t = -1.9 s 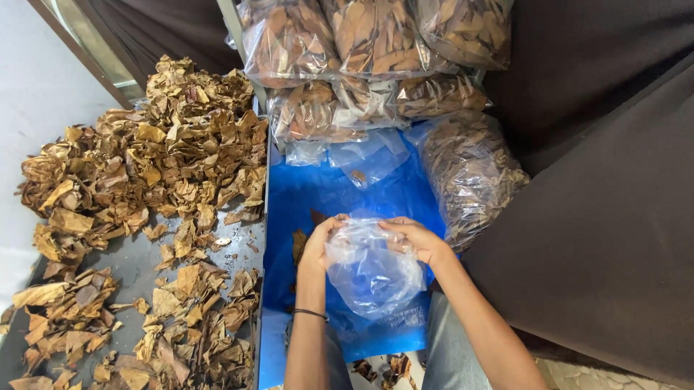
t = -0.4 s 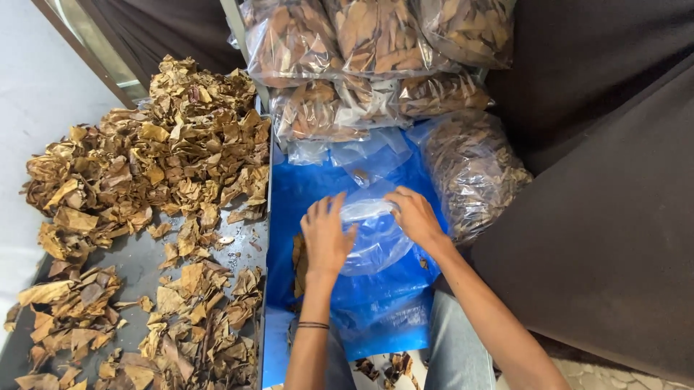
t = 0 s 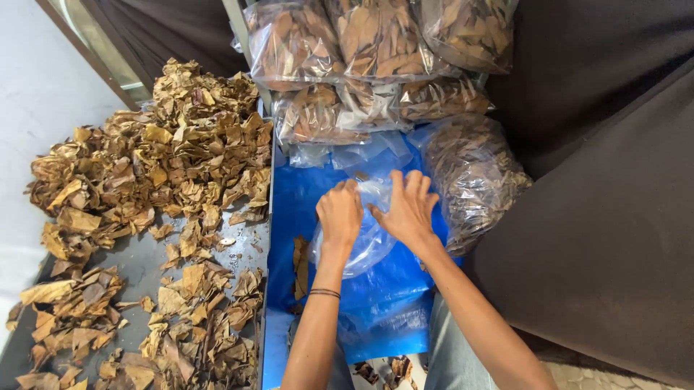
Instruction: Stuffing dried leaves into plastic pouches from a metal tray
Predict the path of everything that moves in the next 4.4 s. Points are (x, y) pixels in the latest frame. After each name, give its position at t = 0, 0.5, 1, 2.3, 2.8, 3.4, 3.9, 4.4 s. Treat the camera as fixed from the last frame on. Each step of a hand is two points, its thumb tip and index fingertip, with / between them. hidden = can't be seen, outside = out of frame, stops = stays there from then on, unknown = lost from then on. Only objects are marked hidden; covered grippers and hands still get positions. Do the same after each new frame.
clear plastic pouch: (363, 227) (367, 245) (389, 253) (382, 238) (384, 227) (367, 220) (371, 213) (368, 233)
left hand: (354, 197)/(356, 193) (347, 197)/(350, 192) (357, 229)/(358, 191) (342, 190)/(345, 183) (349, 208)/(343, 180) (327, 209)/(332, 195) (335, 222)/(336, 204) (359, 259)/(355, 249)
right hand: (373, 210)/(391, 180) (387, 200)/(384, 191) (388, 200)/(386, 201) (388, 186)/(380, 190) (374, 195)/(379, 205) (397, 210)/(392, 192) (403, 207)/(407, 193) (396, 246)/(387, 247)

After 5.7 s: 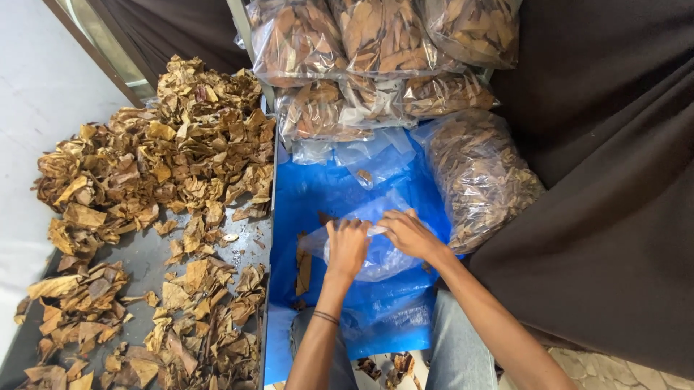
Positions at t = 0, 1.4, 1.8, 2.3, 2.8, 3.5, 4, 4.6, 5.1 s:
clear plastic pouch: (371, 238) (376, 256) (369, 211) (370, 229) (366, 224) (365, 235) (368, 241) (376, 260) (375, 262)
left hand: (367, 241)/(370, 227) (361, 246)/(361, 236) (347, 216)/(341, 202) (345, 241)/(328, 241) (329, 253)/(321, 236) (327, 257)/(320, 246) (342, 252)/(337, 245) (338, 246)/(337, 236) (339, 245)/(341, 229)
right hand: (385, 233)/(380, 234) (386, 241)/(387, 224) (400, 211)/(392, 203) (415, 234)/(415, 223) (423, 227)/(422, 220) (421, 233)/(414, 217) (391, 231)/(389, 235) (381, 232)/(380, 233) (379, 222)/(375, 226)

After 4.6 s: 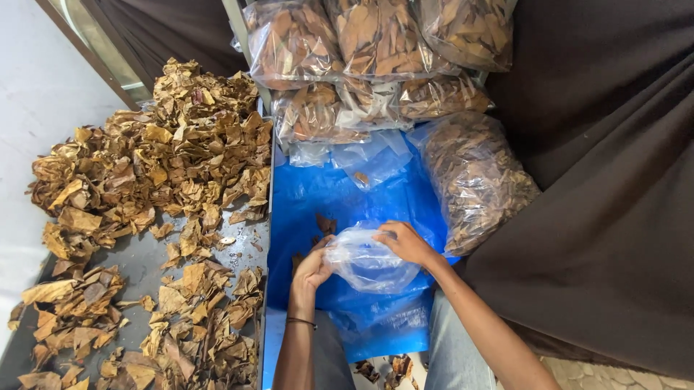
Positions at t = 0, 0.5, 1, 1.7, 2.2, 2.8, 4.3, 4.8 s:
clear plastic pouch: (372, 260) (371, 262) (372, 258) (368, 238) (368, 254) (367, 232) (373, 244) (377, 251)
left hand: (335, 248)/(333, 238) (336, 246)/(338, 230) (352, 242)/(352, 232) (330, 224)/(330, 218) (357, 237)/(354, 221) (328, 239)/(333, 223) (337, 236)/(334, 228) (346, 242)/(336, 227)
right hand: (376, 232)/(375, 233) (374, 223)/(370, 227) (360, 232)/(360, 223) (400, 220)/(399, 211) (371, 252)/(376, 203) (400, 221)/(387, 202) (383, 262)/(372, 238) (382, 253)/(378, 245)

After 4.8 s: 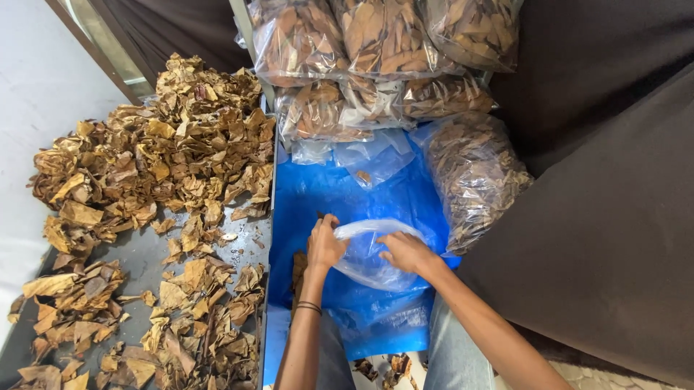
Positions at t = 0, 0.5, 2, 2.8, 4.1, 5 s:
clear plastic pouch: (377, 252) (373, 243) (372, 235) (377, 245) (376, 238) (368, 243)
left hand: (347, 242)/(337, 226) (369, 242)/(370, 241) (364, 244)/(364, 238) (360, 239)/(358, 241) (349, 221)/(343, 221) (364, 222)/(358, 196)
right hand: (383, 254)/(378, 246) (380, 246)/(384, 245) (387, 248)/(381, 233) (401, 256)/(394, 250) (341, 280)/(347, 267) (380, 234)/(370, 227)

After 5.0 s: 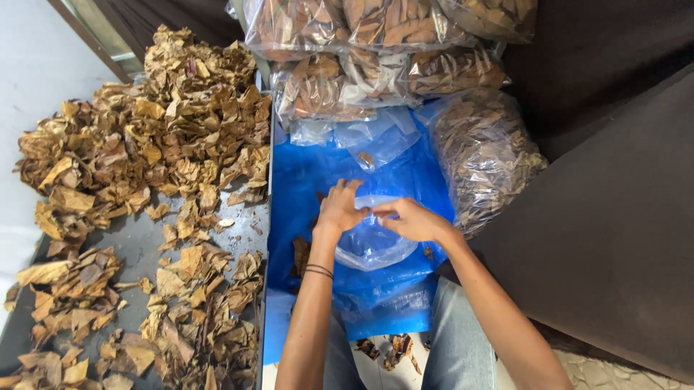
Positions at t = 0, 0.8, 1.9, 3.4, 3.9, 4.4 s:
handful of dried leaves: hidden hidden (204, 342) (189, 339) (183, 308) (311, 233)
small clump of dried leaves: hidden hidden (209, 292) (213, 248) (303, 220) (370, 219)
left hand: (367, 210)/(361, 183) (203, 258)/(209, 235) (205, 353)/(198, 324) (172, 353)/(185, 328) (179, 322)/(192, 296) (321, 239)/(327, 224)
right hand: (384, 224)/(373, 216) (242, 253)/(230, 245) (220, 292)/(202, 290) (219, 252)/(197, 239) (312, 218)/(298, 198) (377, 216)/(366, 199)

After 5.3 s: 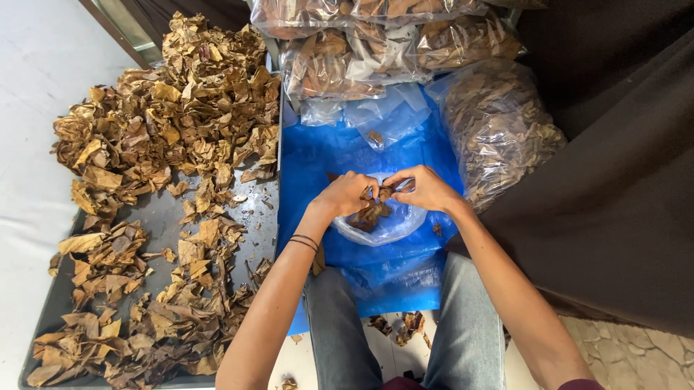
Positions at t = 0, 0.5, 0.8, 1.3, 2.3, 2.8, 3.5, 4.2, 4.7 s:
bunch of dried leaf pieces: hidden hidden hidden hidden hidden hidden (180, 272) (172, 290) (152, 275)
left hand: (369, 203)/(373, 198) (370, 200)/(378, 184) (374, 203)/(377, 182) (379, 206)/(383, 187) (365, 211)/(370, 199) (240, 212)/(251, 191) (160, 317)/(156, 282) (145, 323)/(147, 306) (155, 328)/(156, 302)
right hand: (395, 198)/(385, 185) (399, 192)/(392, 188) (399, 191)/(393, 191) (405, 198)/(399, 196) (395, 192)/(390, 185) (278, 199)/(271, 198) (177, 292)/(179, 252) (183, 288)/(149, 276) (163, 282)/(139, 275)

